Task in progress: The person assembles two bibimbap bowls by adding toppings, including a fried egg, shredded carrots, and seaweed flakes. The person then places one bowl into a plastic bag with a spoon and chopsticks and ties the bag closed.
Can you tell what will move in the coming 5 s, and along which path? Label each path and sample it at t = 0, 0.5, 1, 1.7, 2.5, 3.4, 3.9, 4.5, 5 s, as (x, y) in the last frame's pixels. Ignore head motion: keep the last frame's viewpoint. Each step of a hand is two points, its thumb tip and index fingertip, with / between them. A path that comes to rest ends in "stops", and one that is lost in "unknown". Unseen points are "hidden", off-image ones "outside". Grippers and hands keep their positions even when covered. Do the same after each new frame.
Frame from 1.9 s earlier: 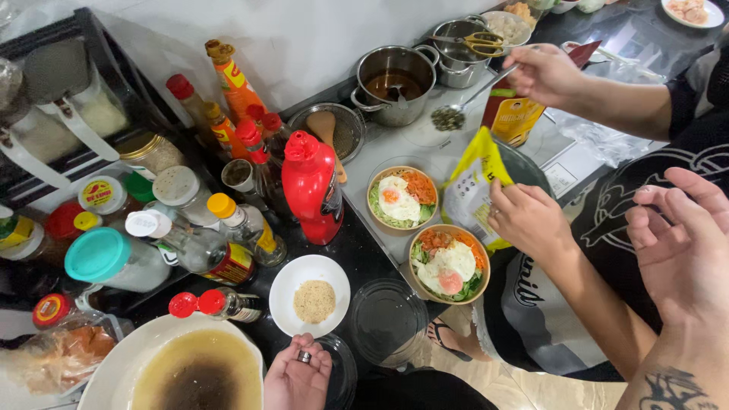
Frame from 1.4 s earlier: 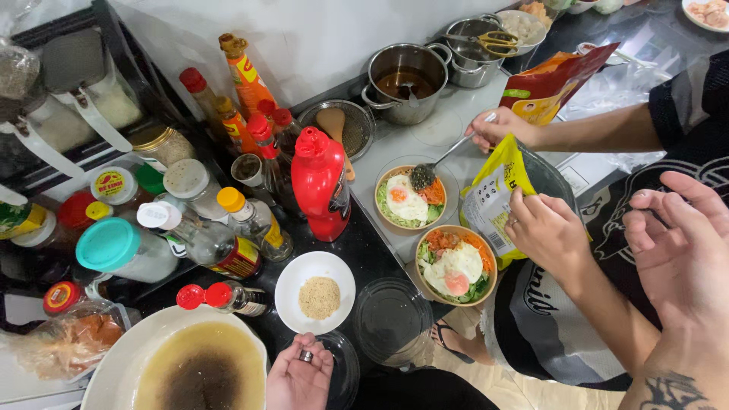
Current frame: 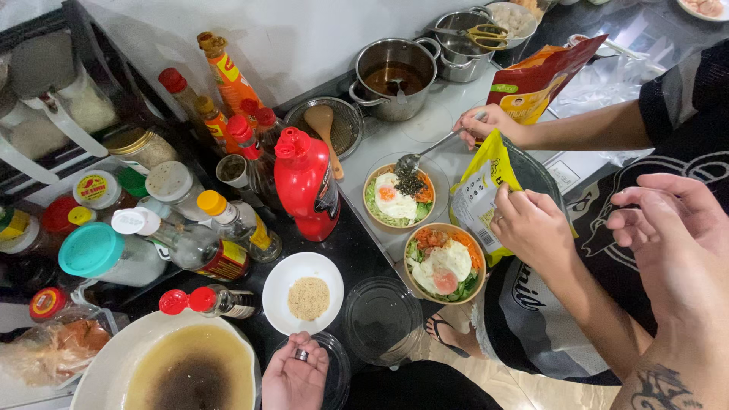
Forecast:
clear round plastic lid: (330, 368) (330, 368) (330, 368) (330, 368) (330, 368) (309, 377) (305, 378) (412, 322) (439, 322)
left hand: (290, 342)/(293, 339) (291, 342)/(294, 338) (288, 344)/(292, 342) (283, 349)/(287, 345) (269, 363)/(269, 359) outside/(296, 393) outside (358, 338)/(364, 323) (397, 305)/(398, 297)
right hand: (649, 192)/(645, 191) (642, 191)/(640, 188) (642, 195)/(636, 195) (592, 178)/(609, 162) (515, 214)/(513, 208) (350, 378)/(346, 366) (360, 397)/(344, 363) (474, 341)/(470, 313) (498, 326)/(495, 315)

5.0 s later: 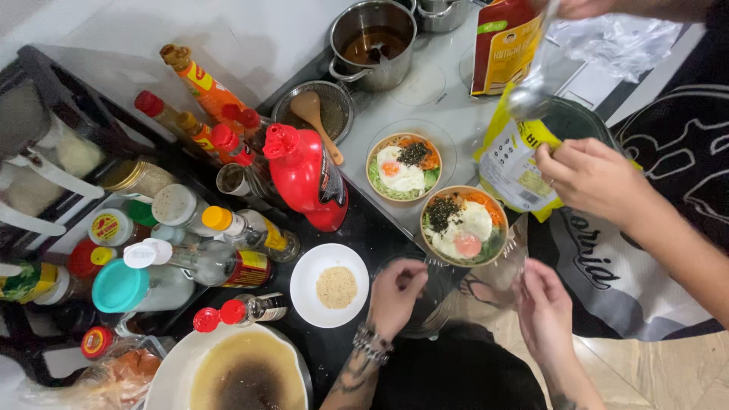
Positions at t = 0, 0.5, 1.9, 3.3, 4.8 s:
clear round plastic lid: (469, 285) (464, 228) (462, 231) (466, 236) (455, 229)
left hand: (424, 276)/(424, 268) (424, 224)/(418, 221) (417, 233)/(419, 223) (420, 229)/(420, 226) (406, 241)/(401, 238)
right hand: (531, 275)/(526, 265) (510, 221)/(506, 214) (445, 193)/(440, 199) (442, 209)/(437, 214) (517, 157)/(525, 153)

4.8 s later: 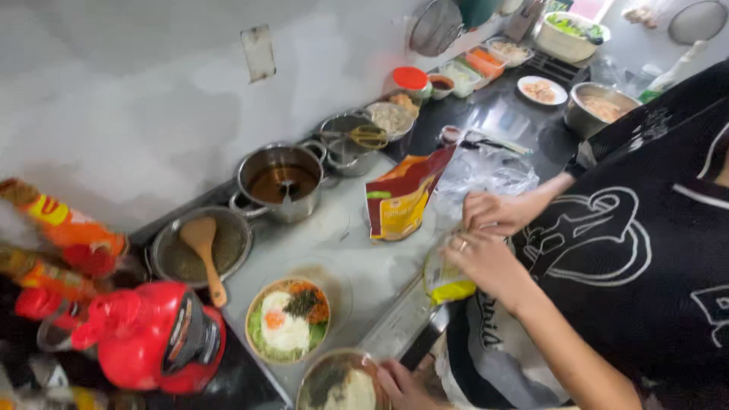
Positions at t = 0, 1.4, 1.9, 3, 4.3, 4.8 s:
paper bowl of bibimbap with pale pink yolk: (343, 389) (361, 342) stops
paper bowl of bibimbap with orange yolk: (288, 320) (288, 320) (288, 320) (285, 314) (274, 316) (273, 318)
clear round plastic lid: (343, 387) (360, 341) stops
clear round plastic lid: hidden outside (292, 347) (287, 310) (289, 299) (288, 297)
left hand: (308, 374)/(303, 369) outside (272, 377)/(270, 368) (265, 340)/(264, 343) (271, 332)/(255, 318) (266, 329)/(250, 316)
right hand: (415, 297)/(423, 291) outside (345, 314)/(342, 283) (313, 281)/(307, 270) (246, 286)/(246, 294) (243, 287)/(249, 292)

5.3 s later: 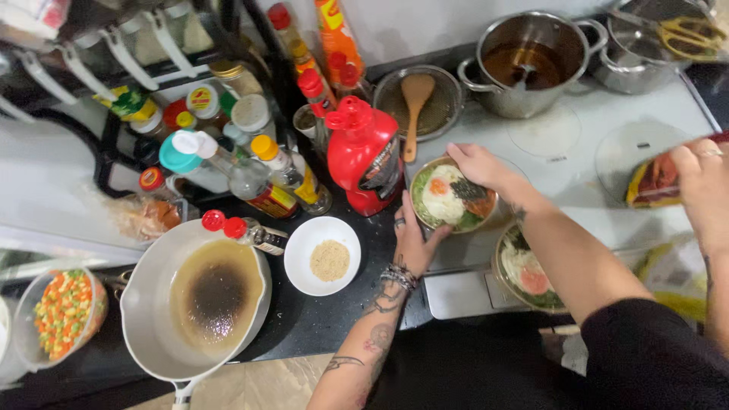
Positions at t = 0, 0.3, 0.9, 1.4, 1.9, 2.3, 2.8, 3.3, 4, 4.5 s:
paper bowl of bibimbap with pale pink yolk: (530, 269) (530, 269) (545, 269) (488, 203) (447, 180) (439, 182) (537, 219) outside outside outside
paper bowl of bibimbap with orange yolk: (453, 195) (455, 204) (455, 204) (455, 204) (454, 222) (456, 224) (608, 299) outside outside hidden
clear round plastic lid: (530, 266) (530, 266) (547, 267) (490, 199) (448, 178) (438, 178) (539, 215) outside outside outside
left hand: (451, 230)/(400, 192) (461, 262)/(417, 215) (511, 301)/(493, 250) (468, 248)/(433, 204) (406, 215)/(396, 193) (376, 176)/(398, 164) (445, 183)/(470, 184) (672, 128)/(694, 145) (707, 188)/(706, 189) (695, 213)/(672, 210)
right hand: (450, 142)/(443, 156) (511, 159)/(509, 156) (579, 290)/(574, 275) (526, 213)/(522, 196) (489, 186)/(490, 170) (476, 186)/(465, 173) (573, 238)/(552, 211) outside outside outside

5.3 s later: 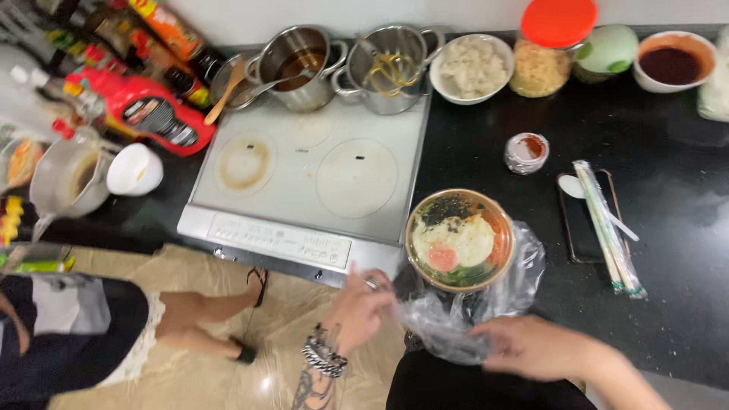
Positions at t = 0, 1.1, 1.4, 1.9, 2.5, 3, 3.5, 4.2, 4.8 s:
paper bowl of bibimbap with pale pink yolk: (460, 240) (471, 266) (480, 288) (478, 274) (478, 266) (494, 258) (481, 260) (521, 270) (534, 295)
clear round plastic lid: (460, 239) (471, 266) (480, 288) (478, 274) (478, 266) (494, 258) (481, 260) (521, 270) (534, 294)
clear plastic bag: (473, 302) (462, 253) (463, 229) (489, 255) (484, 266) (489, 246) (435, 270) (493, 251) (504, 257)
left hand: (382, 310)/(389, 309) (467, 202)/(475, 228) (486, 224)/(488, 252) (430, 261)/(419, 263) (374, 291)/(378, 299) (364, 215)/(363, 217) (405, 233)/(363, 232) (451, 176)/(449, 177) (459, 169)/(458, 170)
right hand: (488, 358)/(476, 331) (455, 158)/(444, 173) (489, 125)/(464, 135) (549, 179)/(542, 185) (606, 164)/(600, 179) (618, 177)/(638, 173) (458, 226)/(448, 211) (461, 218)/(479, 232) (476, 245)/(493, 263)

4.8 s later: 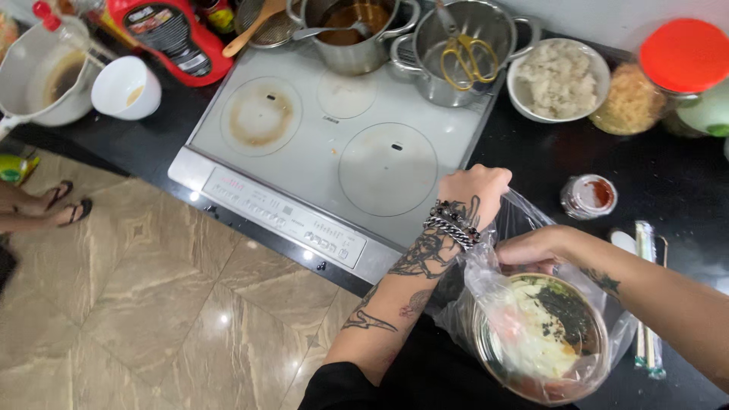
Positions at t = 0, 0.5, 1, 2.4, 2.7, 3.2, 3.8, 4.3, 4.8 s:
paper bowl of bibimbap with pale pink yolk: (540, 336) (536, 322) (546, 330) stops
clear plastic bag: (535, 302) (545, 324) (546, 334) (533, 334) (562, 338) (548, 361) (538, 349) (545, 342) (536, 353)
white plastic spoon and wrapped chopsticks: (646, 302) (646, 302) (646, 302) outside (525, 271) (497, 341) (492, 361) stops
small cup of red sauce: (589, 196) (589, 196) (589, 196) (589, 196) (589, 196) (589, 196) (589, 196) (558, 186) (557, 286)
left hand: (503, 187)/(500, 187) (454, 271)/(454, 221) (443, 327)/(417, 264) (459, 377)/(466, 331) (455, 369)/(453, 315) (452, 382)/(452, 316) (445, 387)/(437, 334) (440, 360)/(418, 299) (424, 344)/(416, 283)
right hand: (489, 266)/(499, 287) (539, 255)/(536, 259) (650, 403)/(639, 368) outside/(709, 285) (503, 294)/(495, 274) (527, 363)/(529, 336) outside/(575, 364) (562, 217)/(542, 172) (560, 322)/(515, 255)

